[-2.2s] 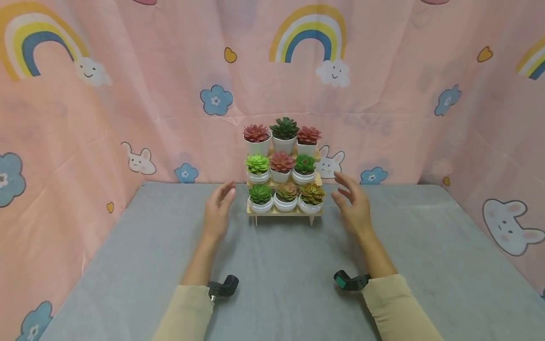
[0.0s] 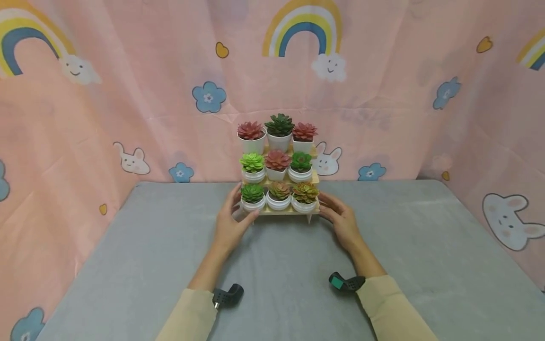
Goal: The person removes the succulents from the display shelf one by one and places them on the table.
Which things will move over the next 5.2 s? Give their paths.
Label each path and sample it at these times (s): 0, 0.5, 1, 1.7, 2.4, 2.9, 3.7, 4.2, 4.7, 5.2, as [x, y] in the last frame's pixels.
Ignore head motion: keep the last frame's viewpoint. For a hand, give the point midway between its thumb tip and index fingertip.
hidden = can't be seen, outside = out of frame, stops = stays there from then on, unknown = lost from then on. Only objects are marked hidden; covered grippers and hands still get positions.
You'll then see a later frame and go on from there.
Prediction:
small green succulent in round white pot: [253, 197] [253, 197] [252, 198] [253, 198] [253, 198] [250, 203] [228, 189] [225, 178] stops
left hand: [259, 195] [260, 195] [265, 196] [266, 194] [265, 196] [263, 201] [243, 187] [239, 175] stops

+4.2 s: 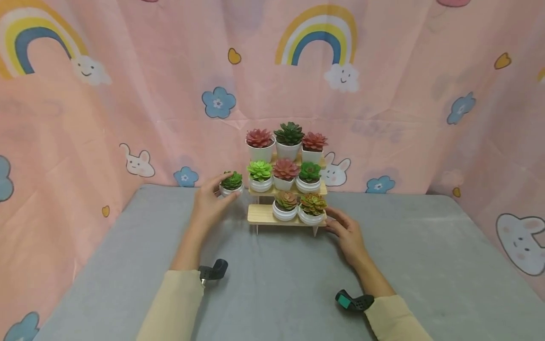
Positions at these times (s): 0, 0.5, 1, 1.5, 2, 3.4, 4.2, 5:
left hand: [245, 182] [243, 178] [246, 180] [251, 181] [253, 183] [245, 183] [251, 161] [290, 185]

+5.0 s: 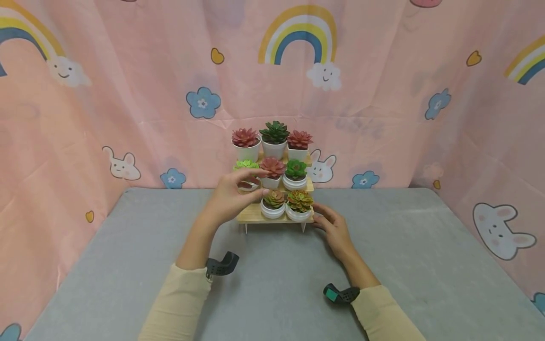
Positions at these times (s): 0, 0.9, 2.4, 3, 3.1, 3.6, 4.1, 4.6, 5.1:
orange-brown succulent in round white pot: [273, 205] [273, 205] [273, 205] [273, 205] [273, 205] [272, 201] [269, 194] [263, 187] [255, 183]
left hand: [276, 183] [288, 197] [288, 204] [287, 205] [287, 206] [285, 201] [282, 196] [276, 190] [268, 184]

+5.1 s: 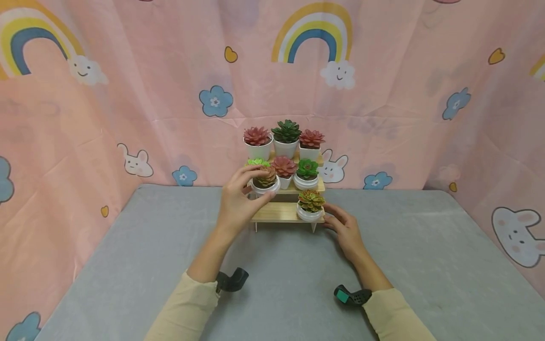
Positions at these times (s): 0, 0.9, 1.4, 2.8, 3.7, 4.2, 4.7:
orange-brown succulent in round white pot: [266, 182] [245, 172] [231, 169] [212, 172] [212, 176] [214, 180] [213, 185]
left hand: [280, 183] [258, 171] [245, 169] [226, 171] [226, 175] [227, 178] [226, 183]

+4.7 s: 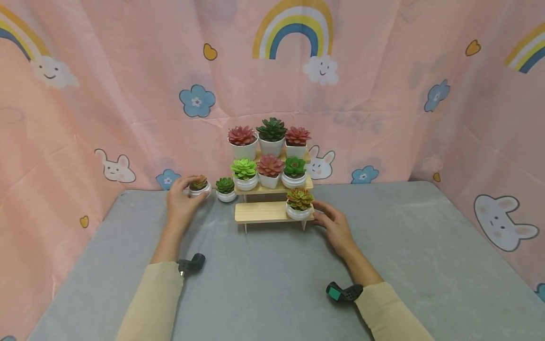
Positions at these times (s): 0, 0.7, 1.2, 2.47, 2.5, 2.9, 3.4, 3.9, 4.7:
left hand: [213, 185] [212, 188] [215, 190] [218, 195] [218, 195] [218, 194] [216, 189] [220, 175] [260, 163]

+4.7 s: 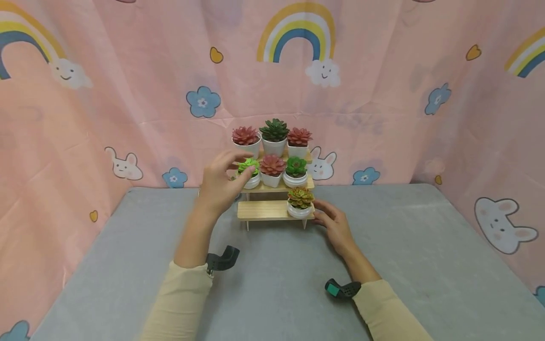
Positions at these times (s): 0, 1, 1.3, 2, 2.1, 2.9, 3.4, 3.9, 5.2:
yellow-olive succulent in round white pot: [300, 203] [300, 203] [300, 203] [301, 203] [301, 204] [301, 204] [298, 201] [290, 200] [218, 172]
left hand: [262, 162] [305, 188] [310, 195] [312, 203] [313, 203] [313, 205] [311, 201] [302, 201] [230, 173]

